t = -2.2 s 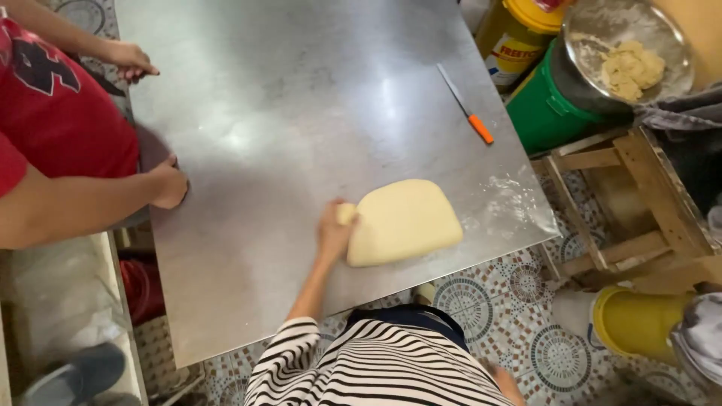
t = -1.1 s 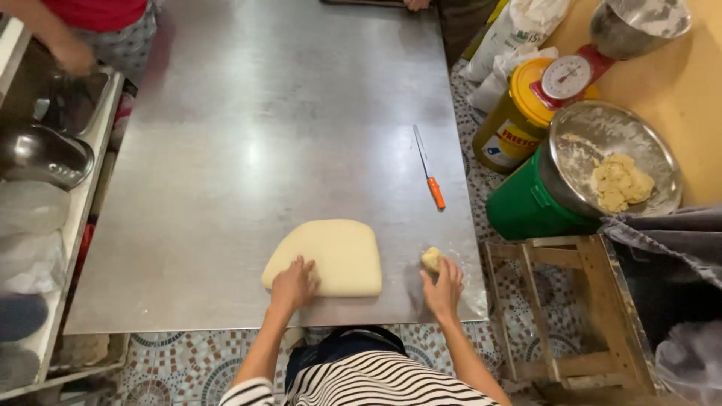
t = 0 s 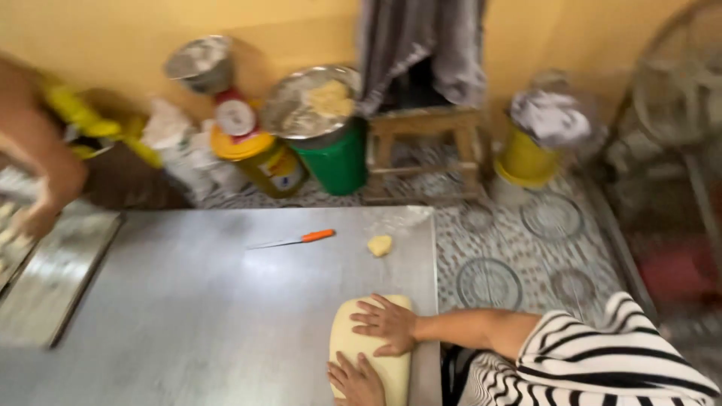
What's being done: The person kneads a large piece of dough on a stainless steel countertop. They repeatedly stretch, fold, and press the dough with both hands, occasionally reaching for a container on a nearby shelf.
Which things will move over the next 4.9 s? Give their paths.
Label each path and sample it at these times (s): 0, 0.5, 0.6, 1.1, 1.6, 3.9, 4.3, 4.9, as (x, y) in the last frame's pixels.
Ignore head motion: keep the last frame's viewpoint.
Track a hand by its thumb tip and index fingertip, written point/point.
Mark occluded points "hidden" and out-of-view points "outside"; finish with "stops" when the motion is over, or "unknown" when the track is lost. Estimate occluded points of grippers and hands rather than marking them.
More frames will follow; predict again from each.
large pale yellow dough: (370, 350) (378, 358) (376, 357) (378, 355) (384, 347) hidden hidden hidden
left hand: (361, 356)/(337, 353) (356, 359)/(335, 360) (355, 358)/(334, 358) (343, 368)/(325, 368) (378, 366)/(366, 363) unknown
right hand: (374, 358)/(354, 330) (372, 363)/(348, 339) (371, 362)/(349, 338) (382, 360)/(354, 336) (355, 344)/(327, 327) unknown

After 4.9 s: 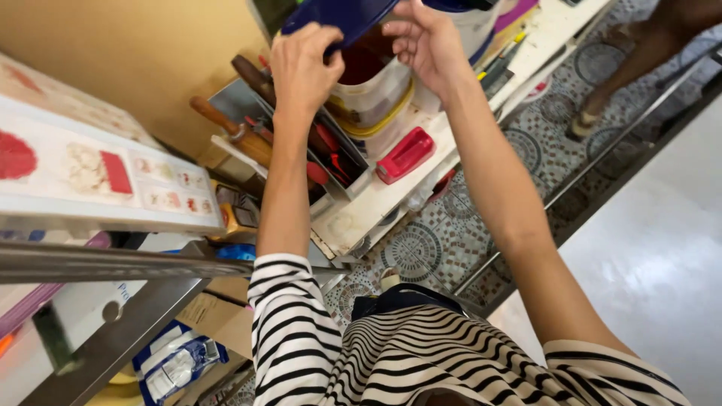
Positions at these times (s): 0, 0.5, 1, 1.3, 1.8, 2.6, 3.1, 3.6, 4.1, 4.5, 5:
dark blue container lid: (338, 16) (386, 35) (444, 77) hidden hidden hidden hidden hidden hidden hidden hidden
left hand: (335, 56)/(341, 39) (349, 90)/(355, 78) (458, 224)/(475, 213) (526, 316)/(543, 301) outside outside outside outside outside outside outside
right hand: (410, 8)/(392, 16) (500, 211)/(478, 205) (531, 286)/(517, 273) (597, 358)/(602, 319) outside outside outside outside outside outside outside

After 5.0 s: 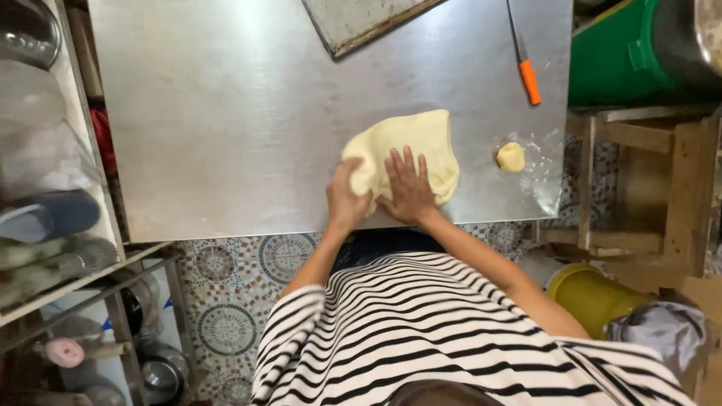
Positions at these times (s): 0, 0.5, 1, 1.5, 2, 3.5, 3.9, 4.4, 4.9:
large pale yellow dough: (403, 156) (376, 169) (375, 171) (346, 173) (360, 162) (342, 173) (341, 172) (331, 169) (336, 173)
left hand: (359, 186)/(341, 155) (328, 179)/(292, 142) (327, 179)/(322, 156) (268, 169)/(254, 146) (388, 208)/(395, 168) (237, 172)/(234, 142) (258, 177)/(204, 148) (218, 195)/(186, 170) (289, 181)/(276, 161)
right hand: (373, 199)/(383, 159) (409, 158)/(426, 114) (419, 166)/(440, 144) (410, 167)/(433, 130) (437, 158)/(447, 136) (312, 200)/(331, 182) (400, 172)/(438, 152) (397, 169)/(436, 144) (340, 195)/(367, 154)

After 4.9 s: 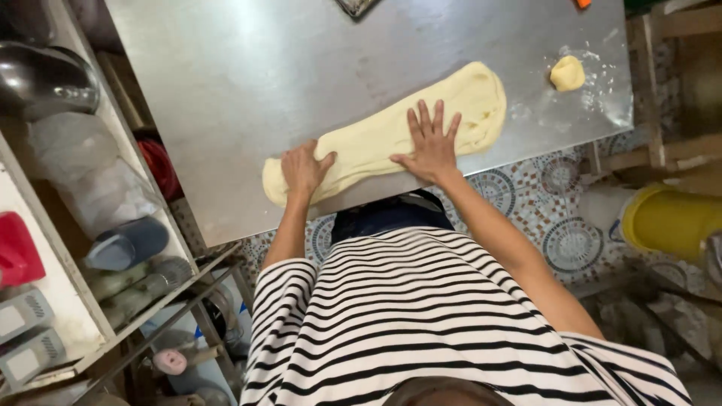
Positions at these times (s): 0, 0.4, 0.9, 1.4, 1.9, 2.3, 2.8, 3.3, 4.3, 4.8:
large pale yellow dough: (381, 138) (389, 137) (363, 142) (373, 142) (397, 128) (383, 134) (380, 140) (373, 147) (367, 150) (412, 133)
small dough ball: (567, 73) (567, 73) (567, 73) (567, 73) (564, 66) (544, 20) outside stops
left hand: (337, 158)/(319, 143) (313, 165)/(282, 130) (251, 174)/(237, 156) (401, 171)/(384, 126) (475, 163)/(459, 110) (502, 141)/(495, 103) (314, 161)/(298, 189) (292, 177)/(253, 179) (448, 170)/(433, 125) (495, 155)/(474, 105)
right hand: (391, 159)/(410, 110) (365, 181)/(385, 127) (362, 194)/(373, 134) (462, 109)/(487, 76) (537, 96)/(544, 63) (544, 38)/(543, 15) (394, 138)/(390, 99) (303, 160)/(288, 128) (477, 123)/(499, 93) (560, 91)/(574, 63)

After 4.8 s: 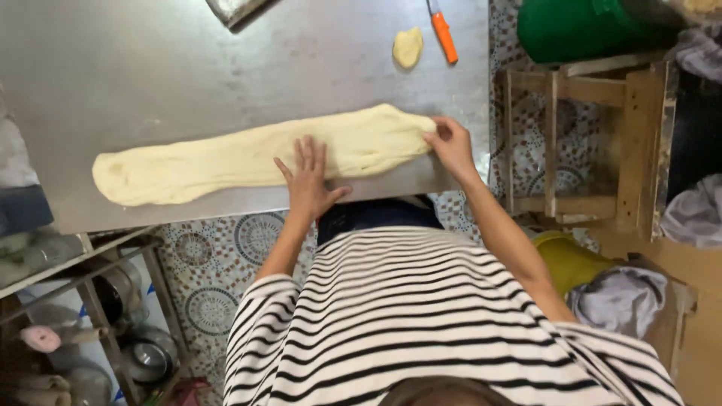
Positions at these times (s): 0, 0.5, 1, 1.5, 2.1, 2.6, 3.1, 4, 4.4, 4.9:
large pale yellow dough: (269, 156) (258, 152) (239, 152) (248, 153) (253, 156) (244, 156) (228, 150) (284, 150) (269, 150) (264, 137)
left hand: (349, 190)/(330, 140) (391, 183)/(392, 124) (378, 184)/(371, 113) (327, 188)/(306, 131) (262, 204)/(243, 140) (218, 208)/(194, 138) (152, 219)/(146, 157) (166, 181)/(139, 145) (157, 164)/(118, 144) (148, 162)/(127, 139)
right hand: (425, 139)/(440, 115) (414, 141)/(417, 127) (381, 152)/(377, 122) (323, 188)/(308, 134) (258, 190)/(246, 136) (221, 190)/(205, 133) (166, 208)/(157, 146) (161, 219)/(153, 174) (330, 159)/(374, 135) (328, 148)/(351, 117)

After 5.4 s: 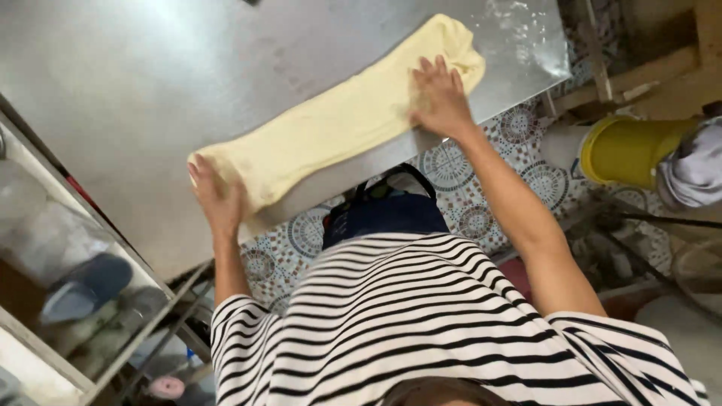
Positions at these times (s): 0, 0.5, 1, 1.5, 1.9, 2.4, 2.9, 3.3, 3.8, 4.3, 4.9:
large pale yellow dough: (338, 124) (349, 128) (338, 123) (316, 141) (345, 126) (354, 136) (353, 118) (348, 122) (340, 127) (347, 115) (334, 125)
left hand: (240, 180)/(201, 156) (253, 186)/(213, 183) (244, 173)/(218, 161) (240, 190)/(172, 189) (262, 190)/(233, 177) (277, 198)/(243, 184) (275, 182)/(238, 162) (263, 197)/(235, 174) (242, 168)/(218, 166) (263, 162)/(244, 156) (266, 160)/(230, 151)
right hand: (407, 109)/(429, 61) (436, 70)/(460, 29) (439, 53)/(465, 25) (284, 162)/(258, 126) (276, 169)/(265, 148) (298, 160)/(279, 135) (295, 158)/(289, 144) (286, 170)/(288, 143) (428, 62)/(459, 28) (425, 68)/(458, 18) (422, 74)/(455, 36)

